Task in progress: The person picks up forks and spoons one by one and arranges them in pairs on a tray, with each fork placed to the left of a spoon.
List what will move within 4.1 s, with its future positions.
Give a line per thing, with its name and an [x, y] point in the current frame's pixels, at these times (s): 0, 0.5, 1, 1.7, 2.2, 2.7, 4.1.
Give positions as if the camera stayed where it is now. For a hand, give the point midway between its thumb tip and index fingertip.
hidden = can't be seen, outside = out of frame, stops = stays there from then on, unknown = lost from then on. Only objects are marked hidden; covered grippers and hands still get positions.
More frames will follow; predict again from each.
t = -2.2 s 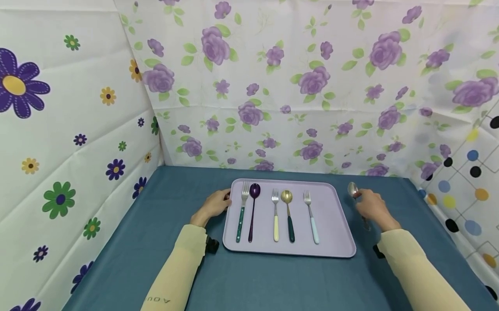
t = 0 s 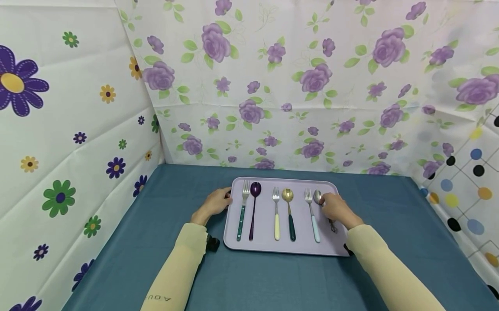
left hand: [231, 192] [230, 192] [230, 192] [230, 192] [231, 192] [230, 188] [272, 156]
right hand: [319, 204] [317, 205] [317, 207] [317, 208] [316, 204] [313, 196] [291, 159]

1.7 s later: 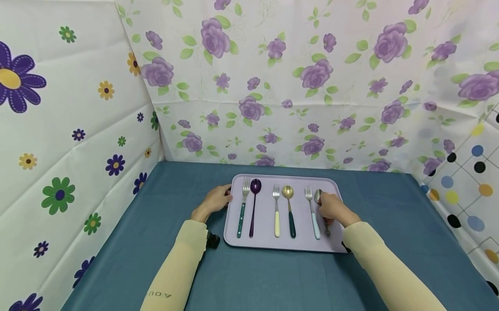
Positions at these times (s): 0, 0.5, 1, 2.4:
left hand: [230, 189] [231, 189] [230, 186] [272, 153]
right hand: [317, 205] [316, 202] [313, 193] [291, 156]

